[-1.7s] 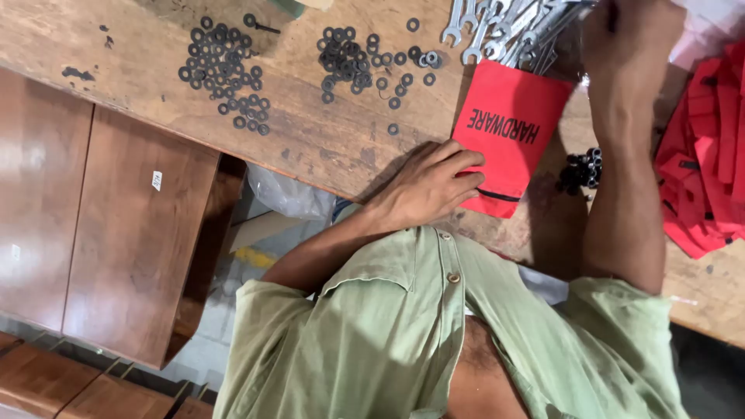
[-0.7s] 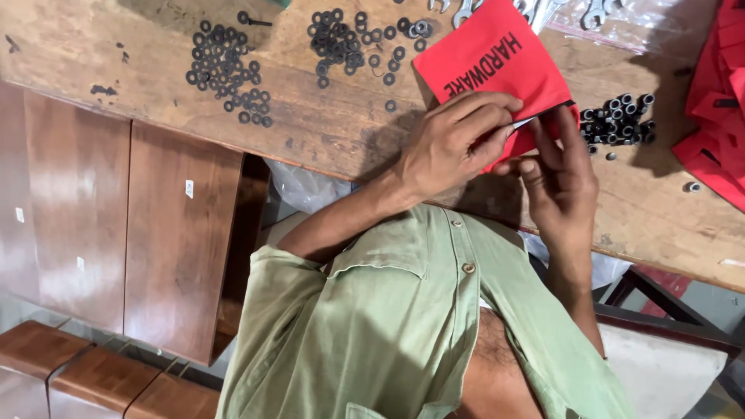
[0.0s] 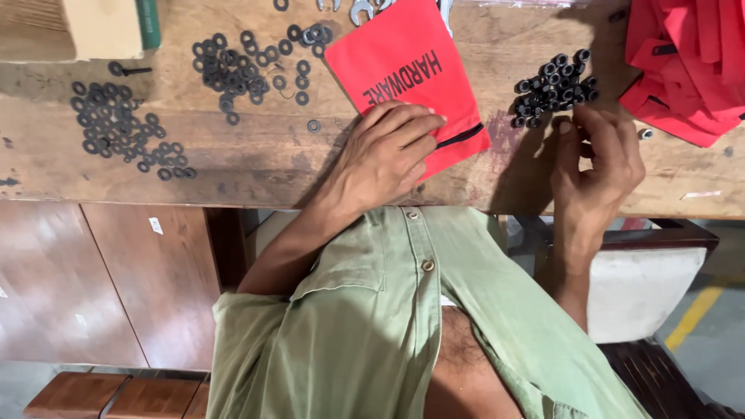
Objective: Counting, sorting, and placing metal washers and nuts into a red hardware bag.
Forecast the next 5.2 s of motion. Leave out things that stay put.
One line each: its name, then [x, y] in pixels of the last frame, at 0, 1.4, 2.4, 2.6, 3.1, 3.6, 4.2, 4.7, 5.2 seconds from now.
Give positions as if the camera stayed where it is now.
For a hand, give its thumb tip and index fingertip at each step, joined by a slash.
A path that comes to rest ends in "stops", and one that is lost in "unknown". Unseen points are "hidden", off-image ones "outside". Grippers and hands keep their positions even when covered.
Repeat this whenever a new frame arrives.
red hardware bag: [407, 84] [380, 77] stops
bunch of black nuts: hidden [464, 144] [449, 143] [453, 134] [455, 127] [461, 117] [463, 86] stops
left hand: [421, 160]/[431, 141] [456, 119]/[492, 120] [434, 103]/[482, 109] [425, 98]/[480, 106] [420, 89]/[478, 99] [430, 78]/[494, 85] [423, 43]/[494, 52] [417, 41]/[490, 58] [404, 33]/[488, 54]
right hand: [572, 128]/[575, 116] [494, 133]/[507, 119] [518, 113]/[521, 114] [514, 105]/[518, 99] [497, 124]/[511, 128] [535, 110]/[551, 102] [536, 112]/[542, 106] [540, 115]/[555, 111] [514, 124]/[528, 121]

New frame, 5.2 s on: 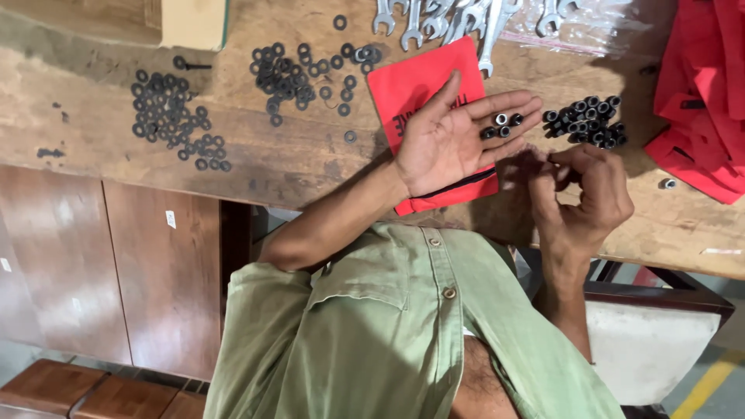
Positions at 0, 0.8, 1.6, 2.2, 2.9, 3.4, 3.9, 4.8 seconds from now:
left hand: [453, 71]/[528, 99] [444, 70]/[524, 90] [437, 68]/[521, 86] [438, 68]/[519, 84] [432, 73]/[514, 84] [439, 78]/[513, 97] [441, 78]/[515, 94] [446, 73]/[525, 81]
right hand: [546, 165]/[561, 164] [563, 142]/[573, 106] [526, 153]/[532, 143] [613, 138]/[621, 128] [568, 124]/[556, 105] [522, 110]/[511, 85] [546, 102]/[526, 81] [522, 152]/[532, 130]

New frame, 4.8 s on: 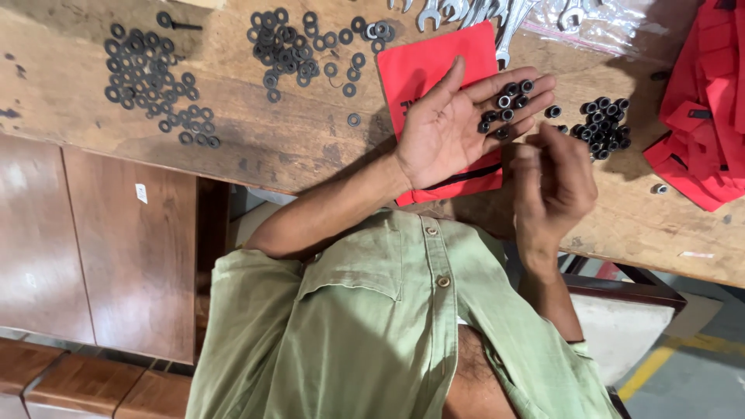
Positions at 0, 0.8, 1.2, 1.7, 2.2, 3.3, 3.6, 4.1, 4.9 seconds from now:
red hardware bag: [431, 93] [431, 93] [467, 88] [490, 103] [518, 90] [486, 79] [479, 55] [575, 53] outside
bunch of black nuts: [506, 107] [538, 165] [540, 207] [537, 169] [547, 161] hidden hidden hidden hidden
left hand: [454, 61]/[531, 77] [531, 171]/[540, 117] [478, 155]/[489, 140] [507, 171]/[546, 146] [507, 142]/[540, 123] [482, 134]/[506, 108] [522, 129]/[547, 98] [581, 129]/[589, 110] outside
right hand: [521, 150]/[533, 128] [589, 143]/[546, 123] [594, 185]/[546, 170] [589, 154]/[549, 130] [600, 144]/[568, 132] [632, 104]/[508, 84] [625, 93]/[558, 100] [662, 52]/[661, 32] outside

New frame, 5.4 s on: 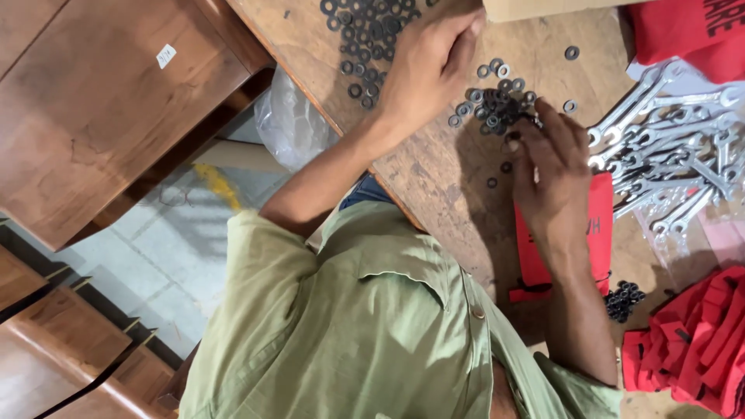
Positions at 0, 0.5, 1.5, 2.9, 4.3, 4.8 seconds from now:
bunch of metal washers: hidden hidden [454, 119] [433, 122] [438, 129] [440, 128]
left hand: [471, 26]/[483, 10] [421, 110]/[437, 82] [402, 95]/[461, 94] [382, 92]/[451, 92] [383, 100]/[452, 98] [383, 99]/[453, 96]
right hand: [519, 149]/[519, 125] [487, 80]/[485, 60] [473, 106]/[477, 94] [546, 104]/[539, 90] [482, 127]/[481, 120] [533, 138]/[533, 127]

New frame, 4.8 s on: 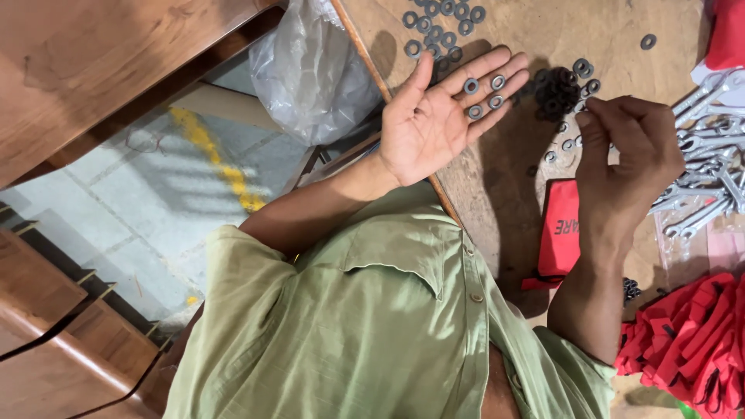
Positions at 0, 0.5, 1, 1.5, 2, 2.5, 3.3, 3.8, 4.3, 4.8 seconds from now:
right hand: [587, 119]/[592, 107] [546, 98]/[552, 74] [552, 117]/[560, 96] [542, 121]/[555, 96] [536, 132]/[539, 115] [561, 114]/[563, 95] [496, 144]/[500, 132] [546, 146]/[555, 131] [534, 117]/[531, 94] [545, 105]/[546, 93]

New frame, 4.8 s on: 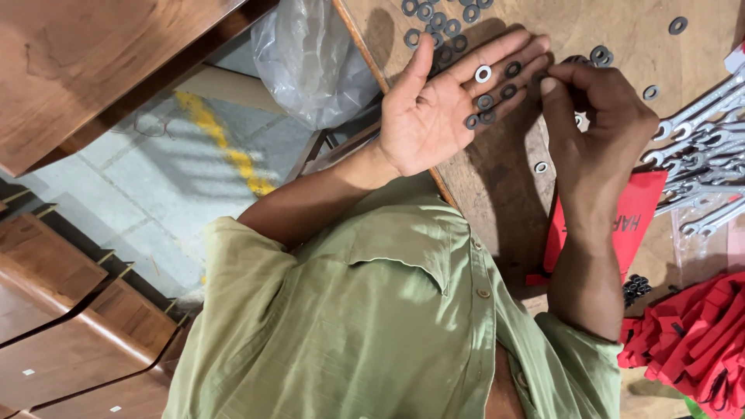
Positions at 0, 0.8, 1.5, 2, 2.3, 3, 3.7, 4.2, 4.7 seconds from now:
bunch of metal washers: [491, 94] [493, 77] [495, 83] [498, 84] [500, 84] [500, 84] [504, 88] [504, 98] [510, 94]
left hand: [421, 34]/[520, 43] [409, 29]/[518, 18] [412, 32]/[521, 24] [418, 34]/[522, 28] [424, 33]/[526, 28] [420, 35]/[525, 29] [429, 34]/[524, 40] [436, 36]/[526, 53] [438, 40]/[531, 56]
right hand: [555, 87]/[555, 74] [594, 97]/[595, 79] [570, 125]/[575, 110] [564, 104]/[571, 95] [557, 110]/[562, 102] [566, 104]/[569, 85] [562, 109]/[565, 95] [556, 72]/[556, 58] [585, 105]/[577, 84]

